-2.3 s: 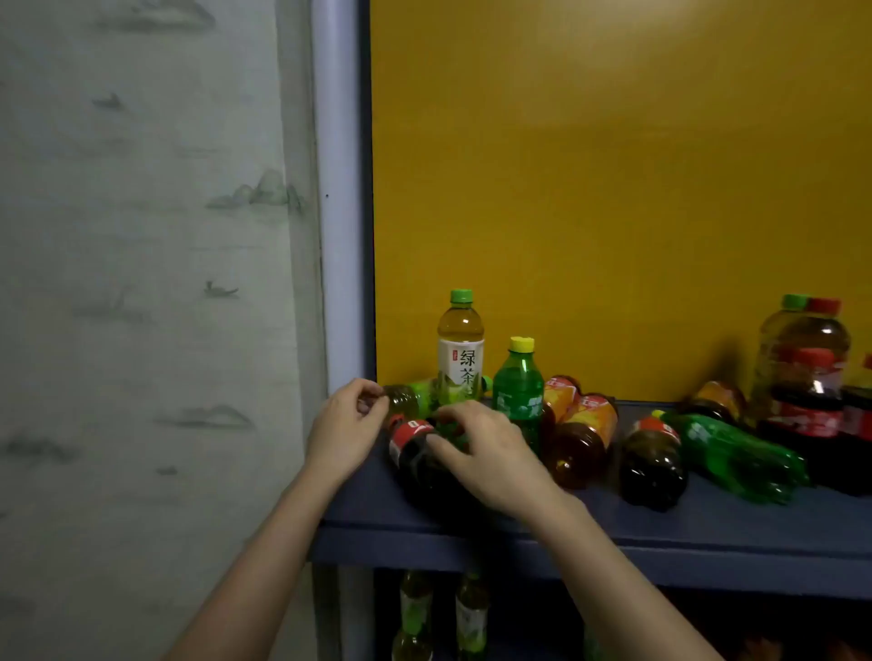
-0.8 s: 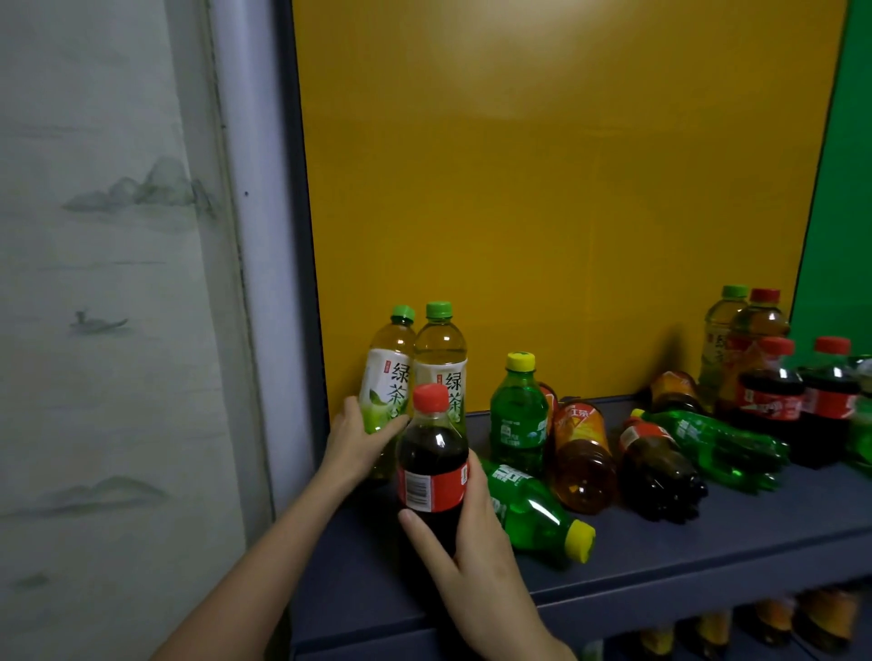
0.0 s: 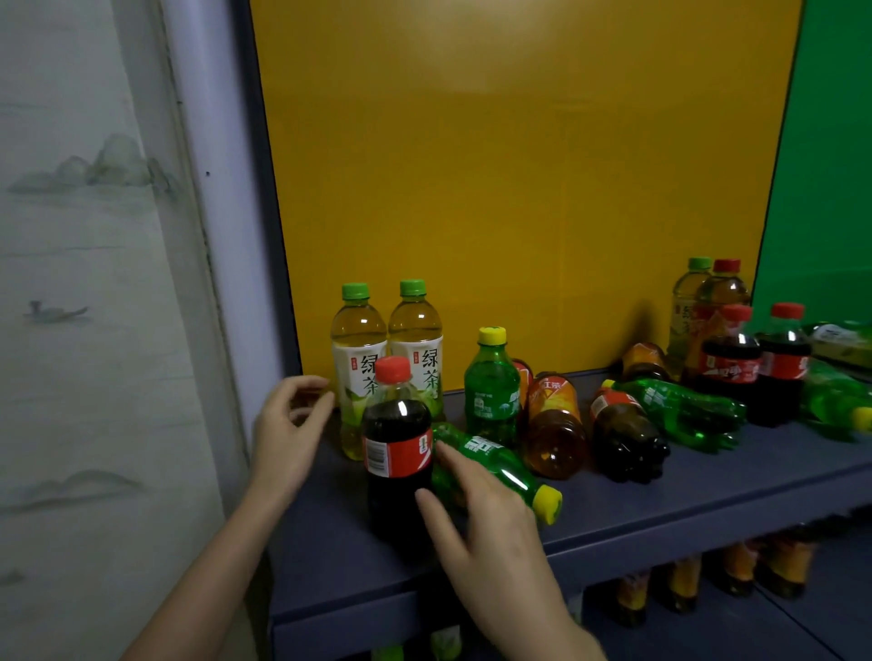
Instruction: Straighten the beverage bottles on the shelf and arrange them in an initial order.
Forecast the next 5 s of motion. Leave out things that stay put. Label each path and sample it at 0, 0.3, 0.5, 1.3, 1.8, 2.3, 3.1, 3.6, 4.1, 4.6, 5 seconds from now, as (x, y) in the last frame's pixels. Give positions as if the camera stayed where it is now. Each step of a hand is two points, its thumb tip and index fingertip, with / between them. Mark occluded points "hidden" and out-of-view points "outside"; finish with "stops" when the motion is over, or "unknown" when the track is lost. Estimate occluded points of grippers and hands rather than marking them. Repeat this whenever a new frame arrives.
green Sprite bottle with yellow cap: (493, 470) (493, 470) (493, 470) (486, 481) (490, 478) (492, 451) (472, 411) (472, 420) stops
orange iced tea bottle with red cap: (522, 386) (522, 386) (522, 386) (522, 386) (524, 395) (520, 359) (514, 341) (511, 323) stops
orange iced tea bottle with red cap: (553, 424) (553, 424) (553, 424) (553, 424) (553, 424) (553, 424) (553, 424) (583, 403) (566, 402) (564, 367) (558, 373)
small cola bottle with red cap: (624, 433) (624, 433) (624, 433) (624, 433) (624, 433) (624, 433) (624, 433) (624, 433) (637, 430) (646, 408) (638, 408)
left hand: (332, 397)/(332, 382) (416, 425)/(422, 421) (508, 478)/(529, 453) (462, 541)/(508, 449) (465, 512)/(509, 429) (509, 477)/(493, 404) (518, 410)/(437, 368) (614, 391)/(584, 363) (588, 409)/(541, 386) (589, 399)/(539, 367) (588, 407)/(534, 372)
right hand: (412, 487)/(426, 421) (570, 407)/(554, 397) (570, 362)/(559, 360) (492, 379)/(507, 370) (489, 385)/(503, 401) (494, 370)/(504, 359) (513, 370)/(504, 347) (623, 391)/(650, 385) (629, 416)/(641, 407) (635, 440)/(646, 385) (628, 443)/(640, 386)

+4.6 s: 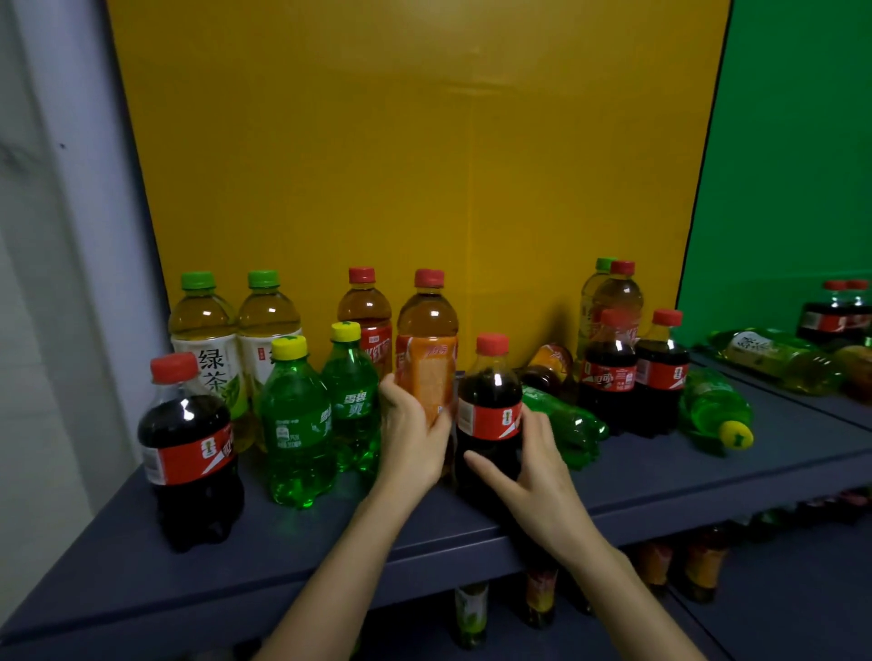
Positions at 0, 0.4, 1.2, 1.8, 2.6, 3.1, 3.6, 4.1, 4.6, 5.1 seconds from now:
green Sprite bottle with yellow cap: (561, 425) (561, 425) (602, 411) (684, 394) (678, 395) (670, 396) (661, 398) (657, 397) (651, 397) (649, 398)
orange iced tea bottle with red cap: (546, 369) (546, 369) (546, 369) (548, 376) (538, 345) (551, 307) (555, 328) (551, 346) (541, 386) (543, 343)
left hand: (443, 404)/(396, 367) (442, 411)/(391, 373) (579, 390)/(584, 384) (555, 360)/(527, 368) (550, 366)/(499, 352) (568, 347)/(546, 333) (571, 359)/(534, 348) (560, 371)/(523, 362) (545, 384)/(511, 382) (560, 361)/(512, 363)
right hand: (464, 450)/(494, 391) (460, 452)/(490, 392) (567, 427)/(578, 383) (636, 434)/(652, 383) (632, 432)/(660, 383) (631, 431)/(655, 381) (629, 430)/(647, 380) stops

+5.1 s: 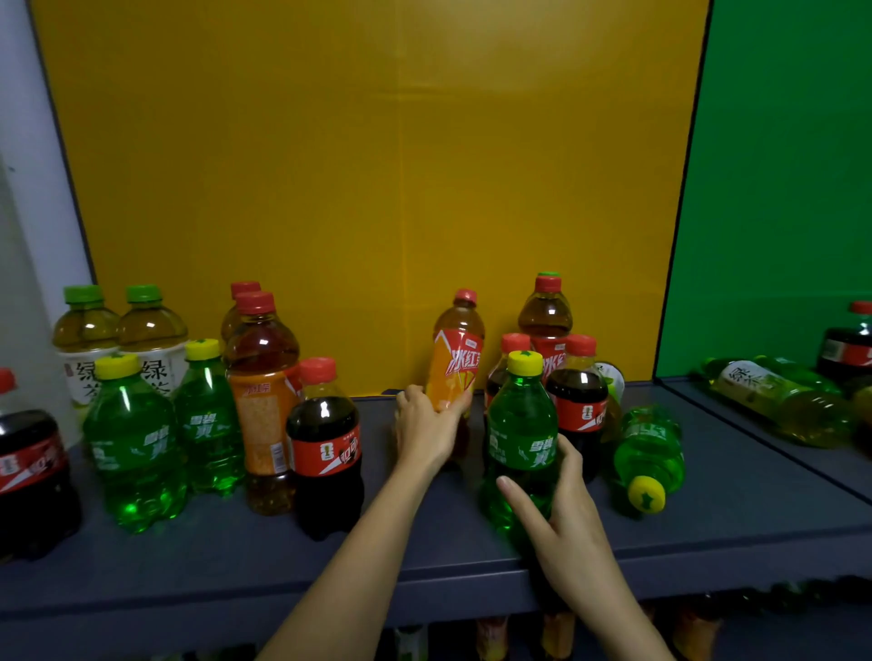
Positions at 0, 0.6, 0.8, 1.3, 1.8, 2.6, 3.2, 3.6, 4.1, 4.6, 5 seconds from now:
green Sprite bottle with yellow cap: (649, 458) (649, 458) (649, 458) (649, 458) (647, 452) (663, 456) (646, 405) stops
green tea bottle with white label: (609, 387) (609, 387) (609, 387) (609, 387) (594, 393) (588, 387) (659, 361) (649, 367) stops
green Sprite bottle with yellow cap: (800, 376) (800, 376) (800, 376) (800, 376) (800, 376) (800, 376) (800, 376) (800, 376) (800, 376) (807, 387) (777, 387)
left hand: (466, 389)/(424, 388) (473, 420)/(429, 399) (454, 422)/(425, 390) (680, 496)/(661, 462) (695, 480)/(640, 420) (727, 480)/(672, 424) (702, 389)/(635, 357) (691, 398)/(631, 358) (820, 384)/(806, 388) (818, 380)/(744, 390) (807, 377)/(756, 391)
right hand: (495, 481)/(536, 421) (494, 483)/(539, 425) (499, 479)/(538, 418) (706, 431)/(684, 421) (632, 379)/(622, 364) (598, 359)/(619, 358) (659, 362)/(681, 298) (673, 361)/(690, 310) (844, 357)/(815, 355) (793, 362)/(800, 366) (752, 375)/(770, 367)

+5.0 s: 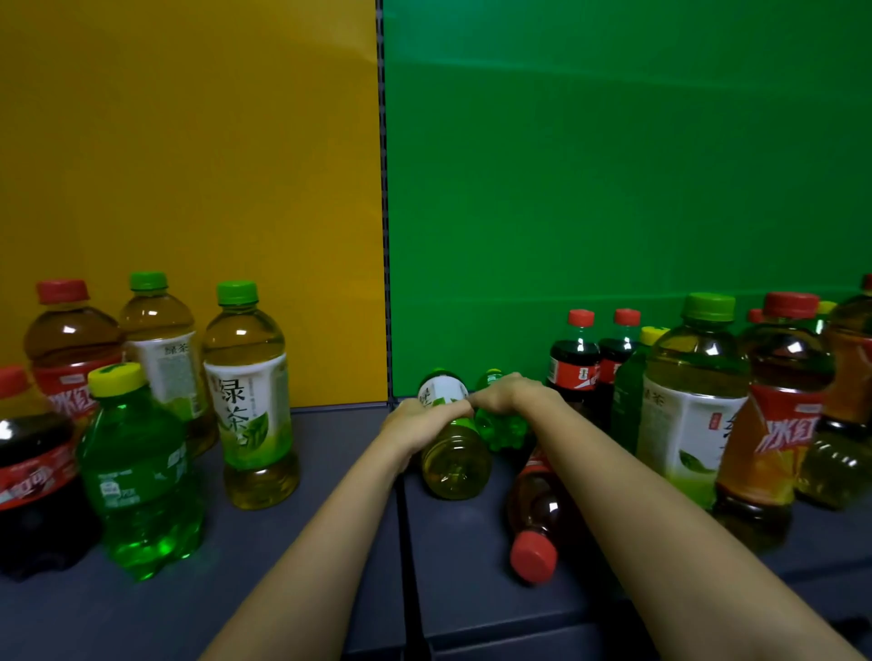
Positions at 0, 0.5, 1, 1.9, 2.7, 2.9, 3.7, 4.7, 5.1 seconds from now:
green tea bottle with white label: (450, 432) (415, 369) (449, 369) (454, 361) stops
green Sprite bottle with yellow cap: (499, 413) (493, 370) (500, 383) (522, 356) (522, 356) (522, 356) (522, 356) hidden hidden
orange iced tea bottle with red cap: (544, 507) (544, 507) (544, 507) (571, 499) (645, 426) (589, 398) (564, 384) hidden hidden
green tea bottle with white label: (834, 467) (834, 467) (834, 467) (834, 467) (769, 383) (786, 385) (774, 385) (793, 385) (793, 385)
left hand: (477, 408)/(448, 421) (455, 385)/(396, 364) (480, 403)/(418, 356) (530, 507)/(618, 484) (690, 460)/(643, 386) (618, 397)/(600, 349) (604, 372)/(555, 355) outside outside
right hand: (464, 399)/(508, 386) (466, 391)/(520, 351) (476, 410)/(523, 368) (842, 460)/(813, 444) (762, 409)/(778, 387) (759, 420)/(772, 380) (744, 423)/(757, 382) outside outside

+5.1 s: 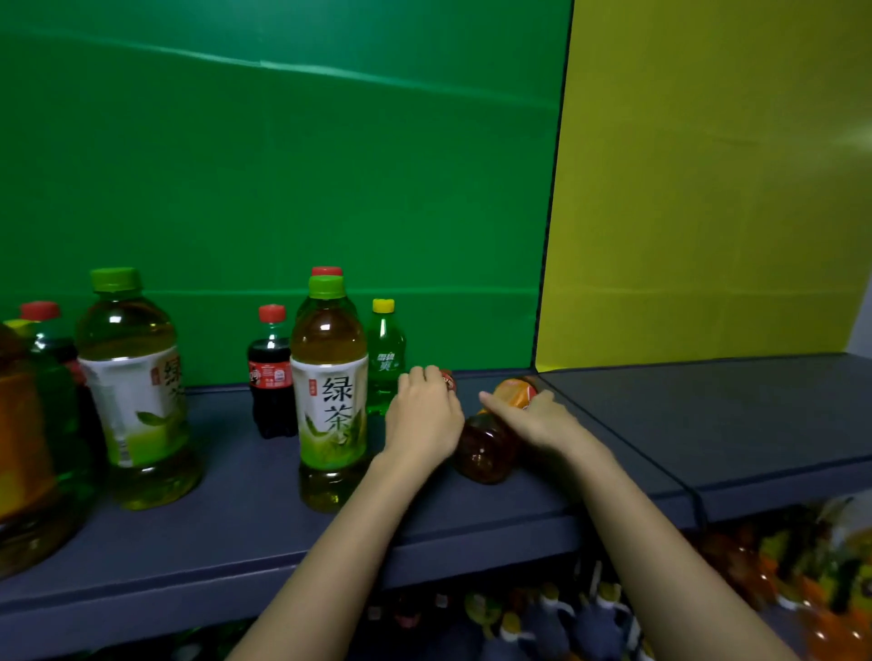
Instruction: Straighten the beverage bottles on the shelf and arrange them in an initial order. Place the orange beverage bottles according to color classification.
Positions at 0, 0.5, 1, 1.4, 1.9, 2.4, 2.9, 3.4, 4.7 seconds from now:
small cola bottle with red cap: (439, 395) (437, 390) (444, 377) (442, 382) (441, 386) (441, 386) (441, 386) (441, 386) hidden
orange iced tea bottle with red cap: (497, 429) (493, 423) (539, 376) (516, 373) (516, 372) (511, 372) (514, 374) (474, 387) hidden
orange iced tea bottle with red cap: (327, 289) (327, 289) (327, 289) (327, 289) (327, 289) (313, 346) (265, 375) (136, 407) hidden
left hand: (450, 383)/(435, 374) (462, 395)/(421, 382) (471, 401)/(421, 370) (465, 417)/(414, 375) (264, 387)/(255, 377) (323, 415)/(335, 389) (299, 401)/(267, 371) (197, 458)/(141, 406) unknown
right hand: (479, 390)/(540, 395) (480, 397)/(521, 391) (508, 393)/(572, 354) (488, 410)/(528, 373) (485, 404)/(508, 378) (485, 406)/(506, 376) (486, 405)/(509, 379) (439, 453)/(459, 392) unknown

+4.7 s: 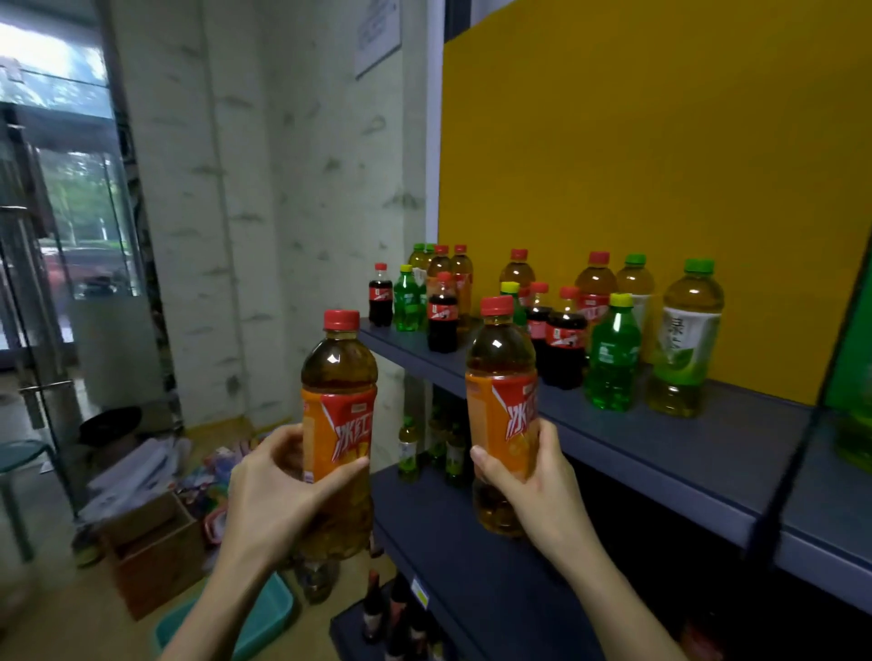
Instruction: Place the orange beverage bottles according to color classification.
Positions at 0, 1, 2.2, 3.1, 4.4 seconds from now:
small cola bottle with red cap: (380, 296) (380, 296) (380, 296) (369, 298) (556, 437)
small cola bottle with red cap: (443, 313) (443, 313) (443, 313) (422, 316) (659, 610)
orange iced tea bottle with red cap: (501, 416) (434, 291) (442, 287) (442, 287) hidden
orange iced tea bottle with red cap: (338, 433) (372, 293) (422, 293) (422, 293) hidden
left hand: (370, 472)/(334, 427) (375, 308)/(376, 295) (376, 290)/(369, 279) (367, 312)/(372, 293) (535, 489)/(574, 443)
right hand: (476, 455)/(505, 412) (408, 304)/(450, 292) (418, 315)/(441, 295) (403, 321)/(431, 306) (582, 584)/(689, 597)

